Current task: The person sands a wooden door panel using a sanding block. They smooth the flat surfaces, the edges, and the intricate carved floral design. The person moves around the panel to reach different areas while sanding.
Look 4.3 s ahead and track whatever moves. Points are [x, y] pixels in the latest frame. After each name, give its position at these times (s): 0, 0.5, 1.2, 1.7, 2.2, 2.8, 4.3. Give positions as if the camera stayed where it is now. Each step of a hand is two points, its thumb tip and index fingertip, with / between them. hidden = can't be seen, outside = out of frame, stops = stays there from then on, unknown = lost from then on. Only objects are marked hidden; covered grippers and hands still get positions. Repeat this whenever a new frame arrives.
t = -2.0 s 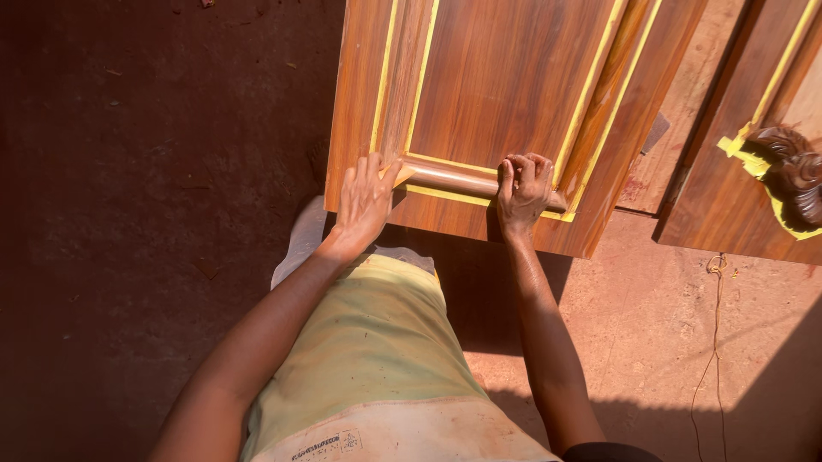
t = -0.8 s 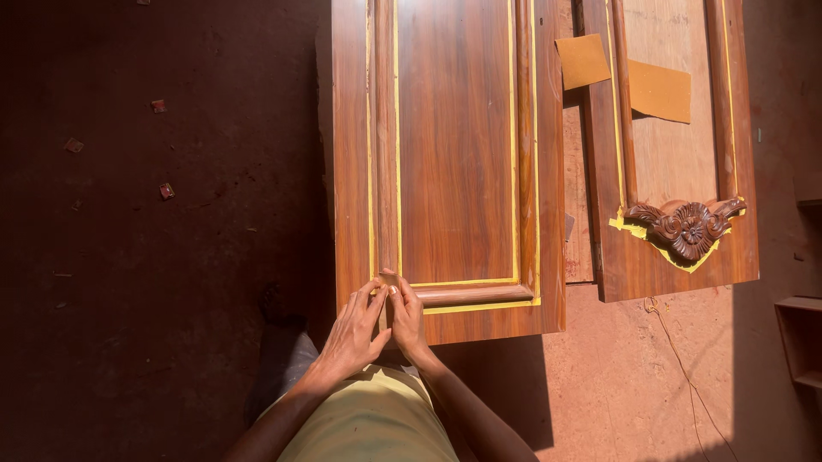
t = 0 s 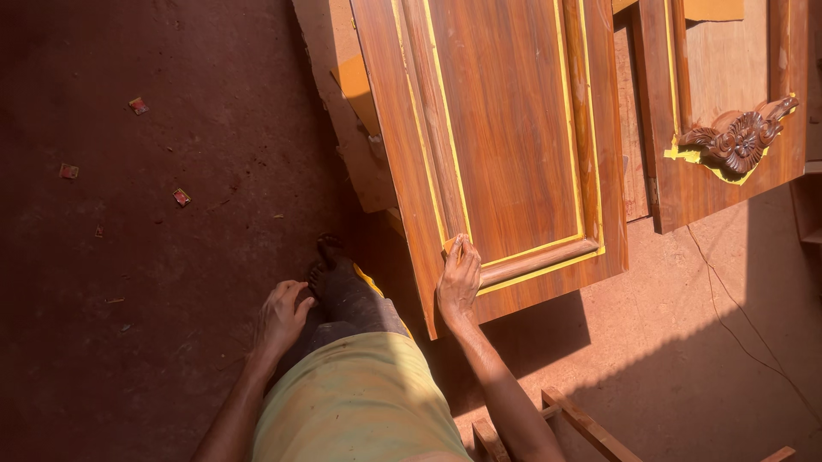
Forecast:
small folded piece of orange sandpaper: [450, 246] [448, 130] [430, 56] [418, 80] [405, 20] outside outside
left hand: [311, 300]/[304, 284] [297, 323]/[287, 318] [319, 193]/[316, 184] [392, 42]/[396, 28] [383, 31]/[402, 4] [392, 16]/outside outside
right hand: [459, 259]/[463, 235] [453, 149]/[462, 123] [430, 70]/[434, 56] [437, 79]/[427, 75] [480, 70]/[490, 77] [482, 61]/[490, 71] [487, 56]/[493, 68]

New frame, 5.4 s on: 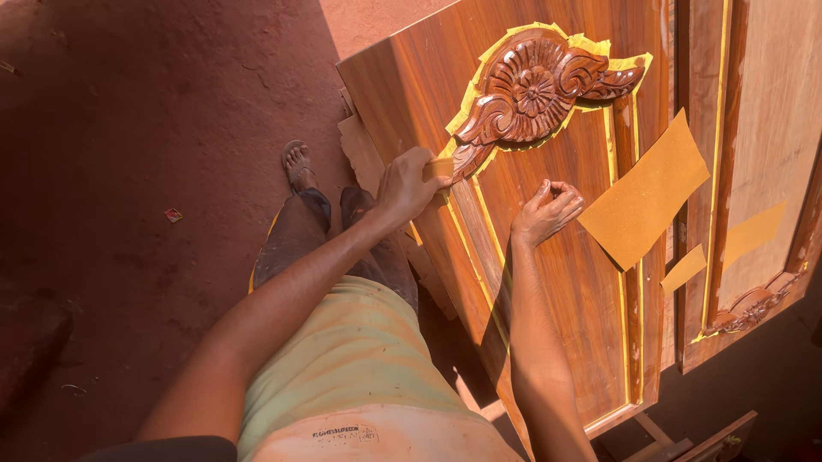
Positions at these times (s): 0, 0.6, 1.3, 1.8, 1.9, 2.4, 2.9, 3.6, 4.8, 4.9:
small folded piece of orange sandpaper: [441, 168] [465, 134] [467, 116] [439, 140] [459, 114] [440, 132] [446, 124] [432, 146] [467, 128] [453, 146]
left hand: [443, 175]/[428, 161] [465, 148]/[444, 135] [472, 126]/[448, 120] [455, 149]/[429, 141] [466, 135]/[438, 125] [451, 141]/[428, 128] [453, 143]/[428, 130] [437, 151]/[421, 150] [460, 137]/[456, 138] [455, 144]/[452, 141]
right hand: [546, 178]/[552, 187] [531, 172]/[540, 181] [534, 165]/[541, 173] [535, 162]/[542, 171] [534, 163]/[541, 171] [541, 151]/[548, 159] [538, 152]/[545, 160] [534, 160]/[541, 166] stops

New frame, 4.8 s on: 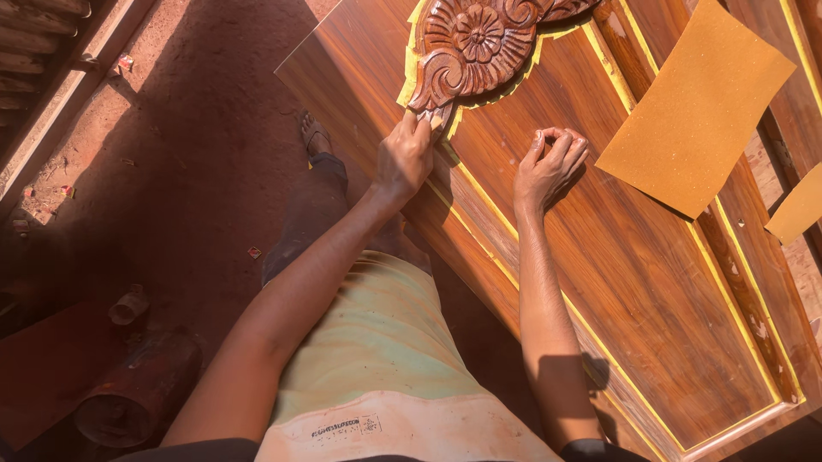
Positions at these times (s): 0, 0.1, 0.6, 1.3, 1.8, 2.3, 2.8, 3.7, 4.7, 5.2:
small folded piece of orange sandpaper: [433, 123] [423, 145] [438, 119] [416, 160] [420, 152] [451, 128] [458, 113] [434, 135] [438, 106] [433, 111]
left hand: [429, 134]/[424, 136] [425, 143]/[420, 140] [427, 130]/[422, 133] [401, 167]/[406, 148] [407, 158]/[415, 145] [440, 133]/[447, 107] [441, 128]/[445, 108] [414, 141]/[423, 120] [414, 123]/[425, 98] [411, 121]/[425, 90]

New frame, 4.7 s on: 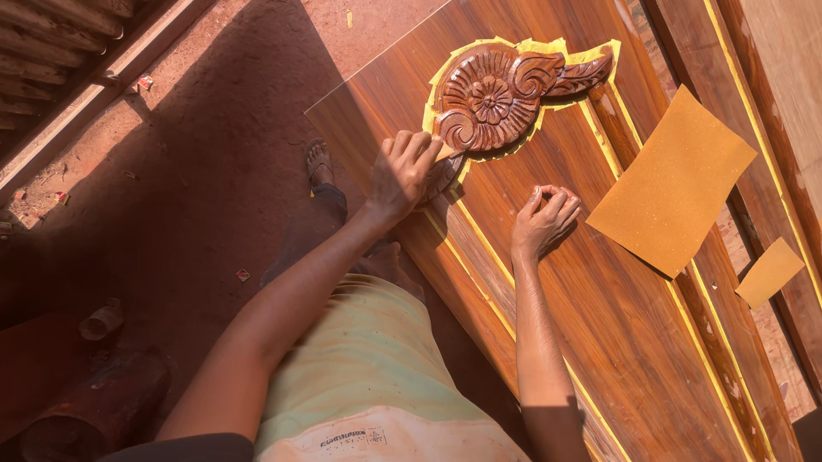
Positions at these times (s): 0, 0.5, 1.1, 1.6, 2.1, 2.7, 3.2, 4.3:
small folded piece of orange sandpaper: [444, 150] [440, 154] [450, 118] [444, 161] [452, 130] [403, 127] [435, 118] [456, 135]
left hand: [421, 163]/[433, 142] [419, 161]/[434, 135] [427, 145]/[435, 113] [428, 159]/[438, 129] [429, 153]/[438, 121] [405, 148]/[408, 142] [452, 119]/[422, 111] [463, 146]/[445, 136]
right hand: [537, 187]/[545, 193] [534, 179]/[545, 185] [534, 182]/[542, 188] [532, 187]/[540, 193] [530, 189]/[539, 195] [535, 175]/[544, 182] [535, 171]/[543, 177] [532, 202]/[540, 205]

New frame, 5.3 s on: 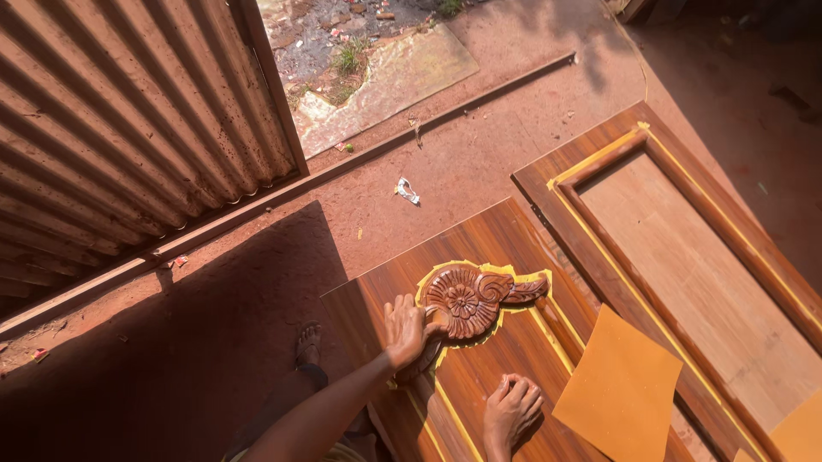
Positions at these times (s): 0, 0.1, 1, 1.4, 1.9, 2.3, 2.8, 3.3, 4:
small folded piece of orange sandpaper: [434, 318] [441, 297] [437, 264] [427, 275] [469, 330] [462, 347] [525, 450] [501, 381] outside
left hand: [445, 319]/[429, 308] [444, 303]/[427, 298] [441, 279]/[422, 270] [433, 281]/[415, 270] [463, 331]/[463, 319] [470, 362]/[478, 354] outside outside outside
right hand: [501, 377]/[507, 381] [499, 367]/[507, 371] [494, 341]/[501, 349] [498, 334]/[505, 339] [491, 368]/[498, 368] [473, 354]/[477, 344] [506, 392]/[500, 374] [494, 394]/[494, 377] outside/[482, 450]

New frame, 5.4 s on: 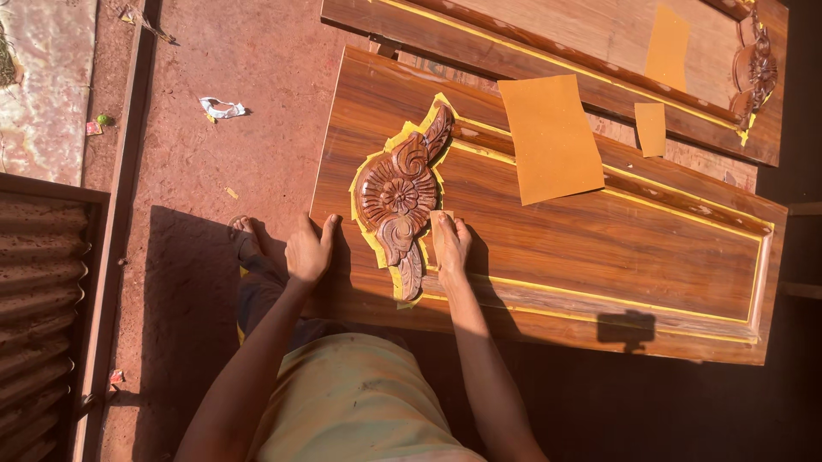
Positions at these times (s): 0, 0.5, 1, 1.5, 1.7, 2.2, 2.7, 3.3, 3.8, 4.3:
small folded piece of orange sandpaper: [442, 219] [437, 212] [438, 193] [442, 202] [440, 220] [441, 206] [444, 202] [406, 235] [399, 228] [394, 219]
right hand: [443, 216]/[441, 217] [433, 199]/[438, 208] [432, 197]/[438, 214] [433, 200]/[434, 202] [432, 208]/[435, 210] [430, 206]/[435, 222] [432, 202]/[437, 211] [415, 237]/[414, 223] [405, 251]/[405, 225] [398, 243]/[400, 222]

